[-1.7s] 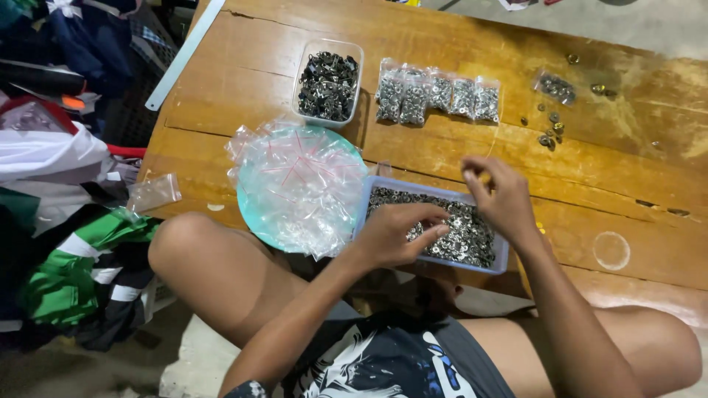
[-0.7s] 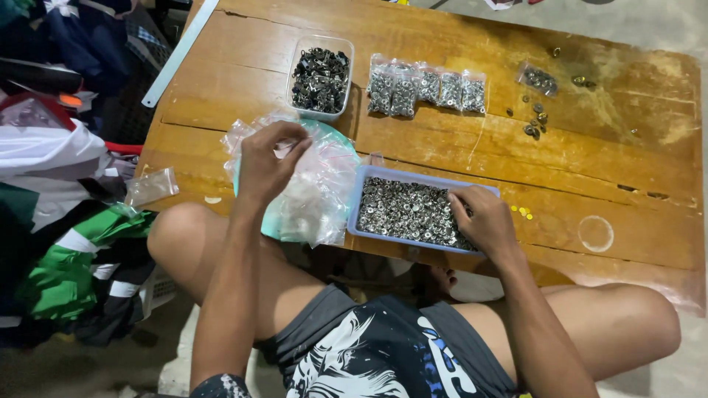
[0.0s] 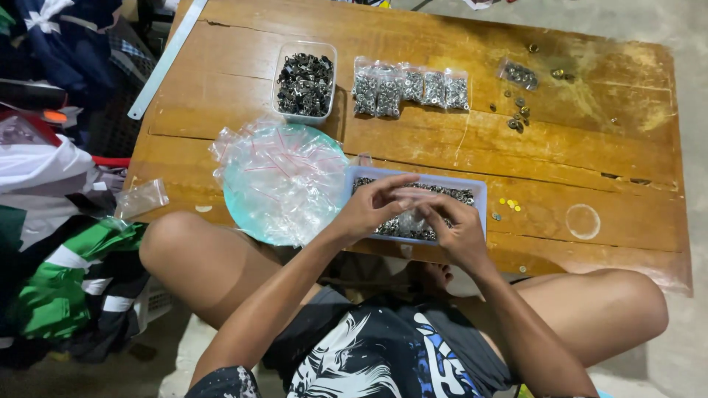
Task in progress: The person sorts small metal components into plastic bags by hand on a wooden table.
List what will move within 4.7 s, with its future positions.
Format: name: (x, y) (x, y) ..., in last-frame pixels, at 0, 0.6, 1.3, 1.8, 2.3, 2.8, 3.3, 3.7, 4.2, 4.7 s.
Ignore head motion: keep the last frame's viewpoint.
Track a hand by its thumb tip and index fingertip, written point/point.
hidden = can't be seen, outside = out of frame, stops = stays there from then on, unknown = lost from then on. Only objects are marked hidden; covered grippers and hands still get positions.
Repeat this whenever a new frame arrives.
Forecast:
small clear zip bag: (410, 206) (419, 197) (411, 205) (416, 204) (410, 205) (407, 206) (405, 210) (396, 209) (398, 207) (403, 208)
left hand: (411, 201)/(418, 173) (413, 196)/(416, 186) (413, 206)/(415, 188) (413, 208)/(421, 192) (405, 204)/(408, 199) (411, 205)/(413, 197) (414, 211)/(414, 200) (415, 216)/(418, 190) (408, 216)/(409, 178) (405, 221)/(416, 185)
right hand: (418, 207)/(413, 206) (427, 204)/(427, 186) (414, 217)/(411, 202) (422, 207)/(419, 202) (419, 209)/(416, 203) (419, 212)/(413, 203) (414, 220)/(409, 211) (410, 230)/(404, 221) (410, 230)/(404, 210) (409, 230)/(403, 214)

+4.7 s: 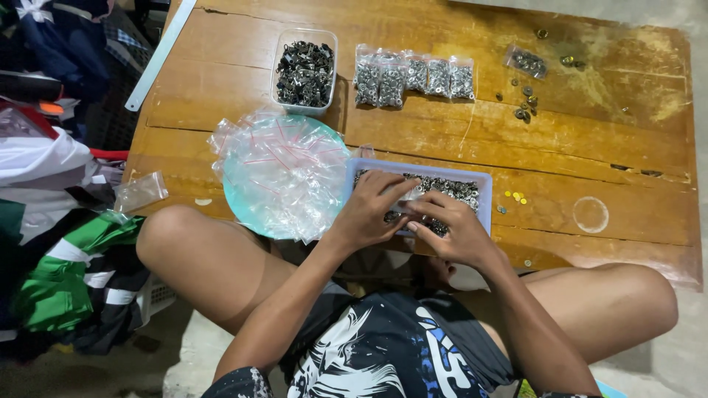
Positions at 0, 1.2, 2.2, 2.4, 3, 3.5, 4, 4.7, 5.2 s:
small clear zip bag: (406, 202) (405, 194) (402, 204) (397, 205) (393, 204) (396, 202) (394, 203) (398, 191) (396, 189)
left hand: (408, 216)/(419, 179) (412, 205)/(417, 176) (404, 209)/(418, 181) (408, 220)/(420, 182) (409, 220)/(419, 191) (405, 209)/(415, 185) (408, 211)/(418, 187) (409, 202)/(413, 173) (409, 197)/(410, 167)
right hand: (411, 225)/(406, 208) (423, 205)/(420, 193) (413, 211)/(410, 207) (414, 214)/(411, 213) (420, 222)/(409, 212) (411, 220)/(400, 197) (413, 219)/(403, 193) (411, 208)/(424, 179) (428, 210)/(415, 195)

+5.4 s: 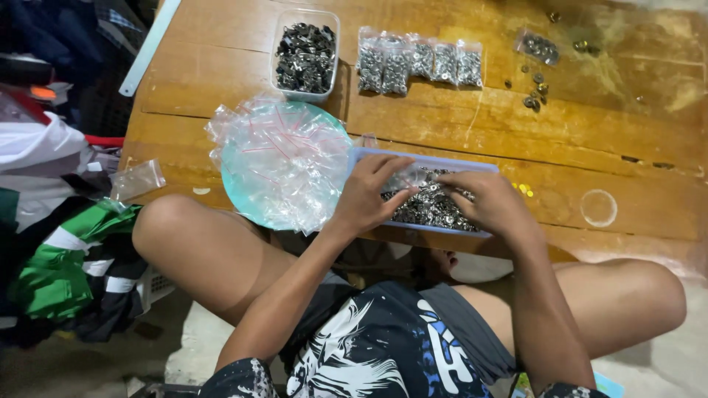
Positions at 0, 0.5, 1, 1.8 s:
right hand: (448, 193)/(437, 180) (421, 188)/(427, 174) (446, 194)/(433, 182) (464, 185)/(451, 174)

